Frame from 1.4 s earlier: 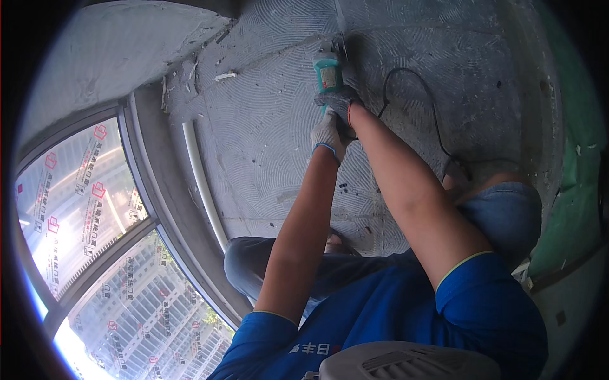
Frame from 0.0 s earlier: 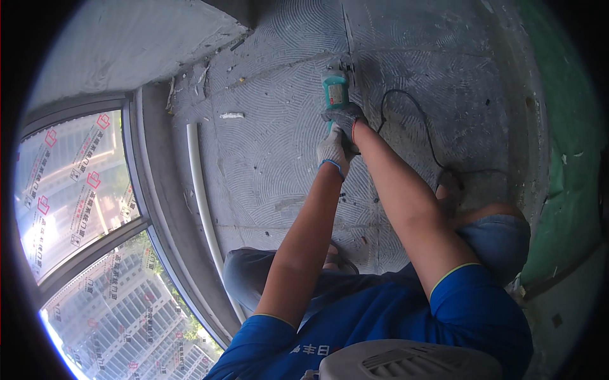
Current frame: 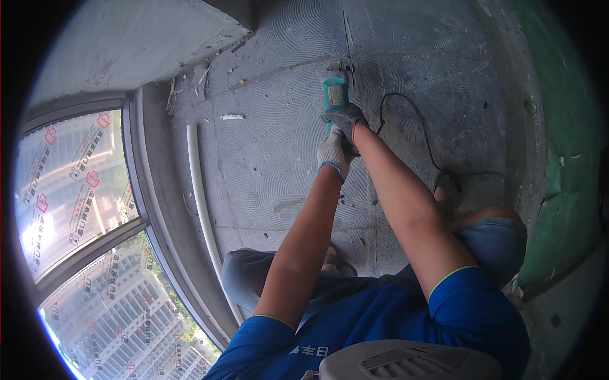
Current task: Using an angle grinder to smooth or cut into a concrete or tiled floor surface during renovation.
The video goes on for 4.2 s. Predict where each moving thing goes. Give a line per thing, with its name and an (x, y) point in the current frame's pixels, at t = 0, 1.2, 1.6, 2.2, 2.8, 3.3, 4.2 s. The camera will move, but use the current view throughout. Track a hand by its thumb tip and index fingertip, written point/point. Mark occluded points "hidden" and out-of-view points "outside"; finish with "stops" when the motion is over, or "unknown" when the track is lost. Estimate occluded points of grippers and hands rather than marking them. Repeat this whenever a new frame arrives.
teal corded angle grinder: (335, 94) (416, 11) (357, 12) (352, 7) outside outside (342, 2)
left hand: (335, 125)/(345, 130) (490, 177)/(499, 173) (386, 121)/(390, 118) (352, 46)/(353, 59) (339, 9)/(353, 14) (338, 6)/(351, 10) (342, 13)/(352, 18)
right hand: (322, 118)/(330, 114) (406, 35)/(412, 33) (351, 30)/(358, 30) (340, 20)/(345, 25) (330, 7)/(341, 14) outside/(334, 2) (329, 14)/(335, 10)

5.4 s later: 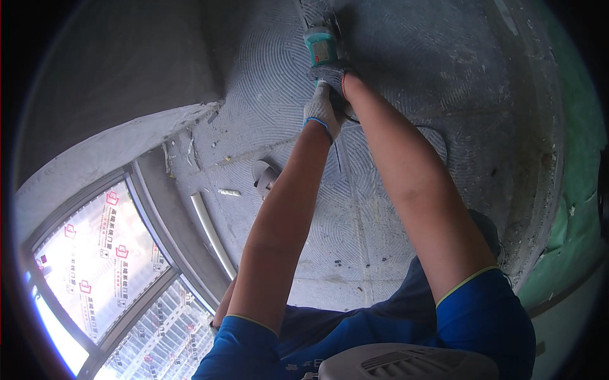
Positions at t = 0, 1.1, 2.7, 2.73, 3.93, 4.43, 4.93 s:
teal corded angle grinder: (323, 52) (339, 60) (340, 82) (341, 83) (339, 96) (342, 102) (343, 112)
left hand: (327, 77)/(340, 80) (338, 91)/(353, 94) (337, 116)/(353, 117) (338, 116)/(353, 118) (339, 131)/(353, 132) (341, 136)/(355, 141) (339, 146)/(354, 149)
right hand: (310, 87)/(319, 86) (325, 84)/(336, 80) (327, 108)/(338, 101) (328, 109)/(339, 101) (327, 122)/(337, 114) (328, 128)/(338, 120) (329, 138)/(339, 129)

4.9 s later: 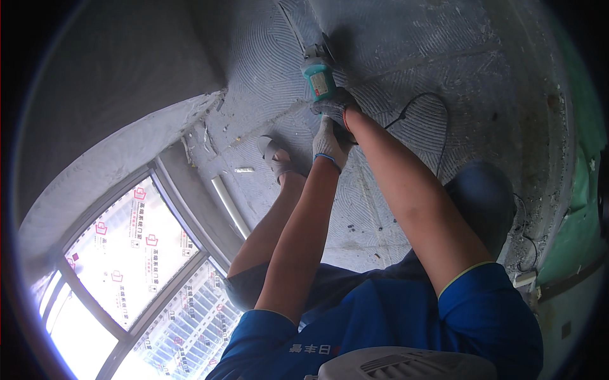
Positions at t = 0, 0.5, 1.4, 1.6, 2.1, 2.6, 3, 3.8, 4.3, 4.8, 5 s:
teal corded angle grinder: (321, 84) (320, 90) (326, 98) (324, 96) (326, 101) (328, 106) (332, 110) (341, 113) (338, 124) (342, 126) (344, 126)
left hand: (322, 114)/(337, 114) (326, 121)/(339, 117) (329, 130)/(343, 126) (325, 127)/(340, 124) (331, 128)/(348, 124) (335, 135)/(351, 131) (337, 140)/(353, 138) (344, 146)/(358, 147) (344, 154)/(357, 154) (346, 157)/(360, 158) (348, 157)/(361, 157)
right hand: (313, 109)/(323, 101) (314, 117)/(325, 108) (314, 125)/(327, 115) (316, 123)/(327, 114) (318, 124)/(329, 117) (321, 127)/(332, 115) (327, 132)/(334, 121) (333, 136)/(341, 126) (332, 146)/(340, 136) (337, 149)/(345, 140) (338, 149)/(346, 140)

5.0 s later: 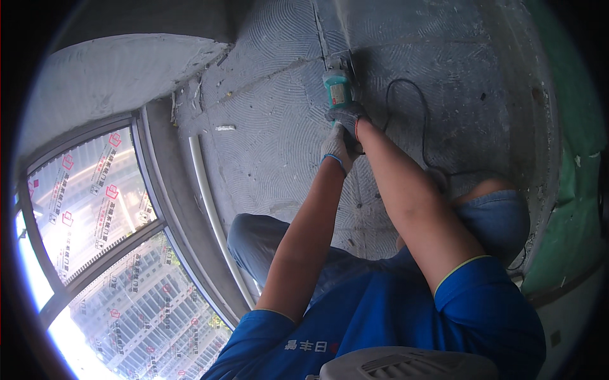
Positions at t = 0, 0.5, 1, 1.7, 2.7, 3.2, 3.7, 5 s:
teal corded angle grinder: (339, 92) (341, 90) (343, 78) (530, 57) (395, 108) (309, 115) (315, 105) (320, 116)
left hand: (337, 120)/(351, 124) (341, 119)/(352, 122) (332, 127)/(346, 120) (495, 278)/(502, 265) (401, 200)/(409, 188) (308, 149)/(329, 142) (309, 136)/(326, 136) (319, 145)/(329, 150)
right hand: (328, 115)/(337, 111) (328, 113)/(337, 109) (317, 104)/(326, 96) (485, 85)/(495, 73) (380, 136)/(390, 128) (303, 136)/(316, 129) (302, 123)/(314, 119) (309, 135)/(316, 130)

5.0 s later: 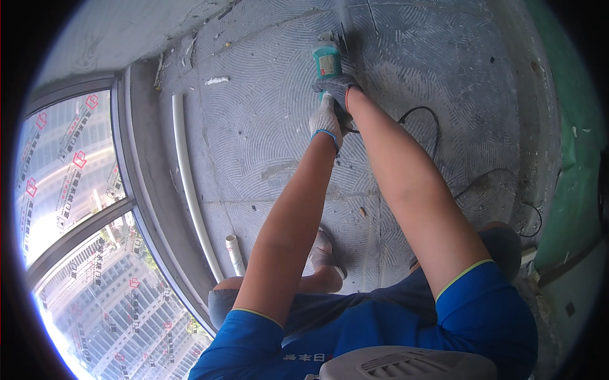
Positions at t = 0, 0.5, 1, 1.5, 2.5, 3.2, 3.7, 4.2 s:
teal corded angle grinder: (328, 66) (328, 70) (326, 78) (327, 87) (327, 100) (328, 110) (330, 116) (330, 122)
left hand: (328, 91)/(337, 101) (327, 99)/(336, 107) (326, 106)/(337, 116) (328, 117)/(337, 125) (328, 129)/(339, 137) (329, 140)/(339, 150) (330, 148)/(340, 157) (328, 153)/(340, 162)
right hand: (313, 87)/(320, 86) (312, 92)/(318, 92) (312, 99)/(318, 97) (312, 111)/(319, 108) (315, 122)/(321, 117) (314, 134)/(322, 126) (316, 142)/(322, 134) (317, 147)/(324, 138)

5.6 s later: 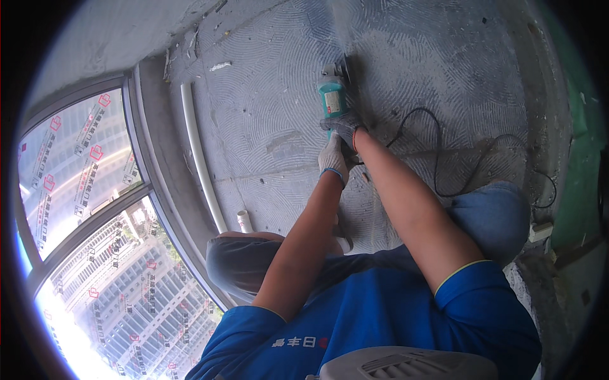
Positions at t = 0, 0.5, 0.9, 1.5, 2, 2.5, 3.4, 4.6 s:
teal corded angle grinder: (333, 101) (333, 104) (336, 85) (337, 17) (342, 13) (343, 21) (343, 28) (347, 41)
left hand: (333, 131)/(344, 138) (333, 137)/(344, 138) (340, 122)/(351, 118) (340, 41)/(354, 43) (342, 36)/(351, 40) (344, 43)/(355, 49) (344, 54)/(355, 59) (350, 68)/(360, 74)
right hand: (322, 125)/(328, 115) (321, 129)/(329, 122) (326, 113)/(337, 105) (327, 36)/(338, 39) (327, 29)/(335, 36) (330, 37)/(337, 43) (332, 48)/(340, 49) (336, 62)/(343, 63)

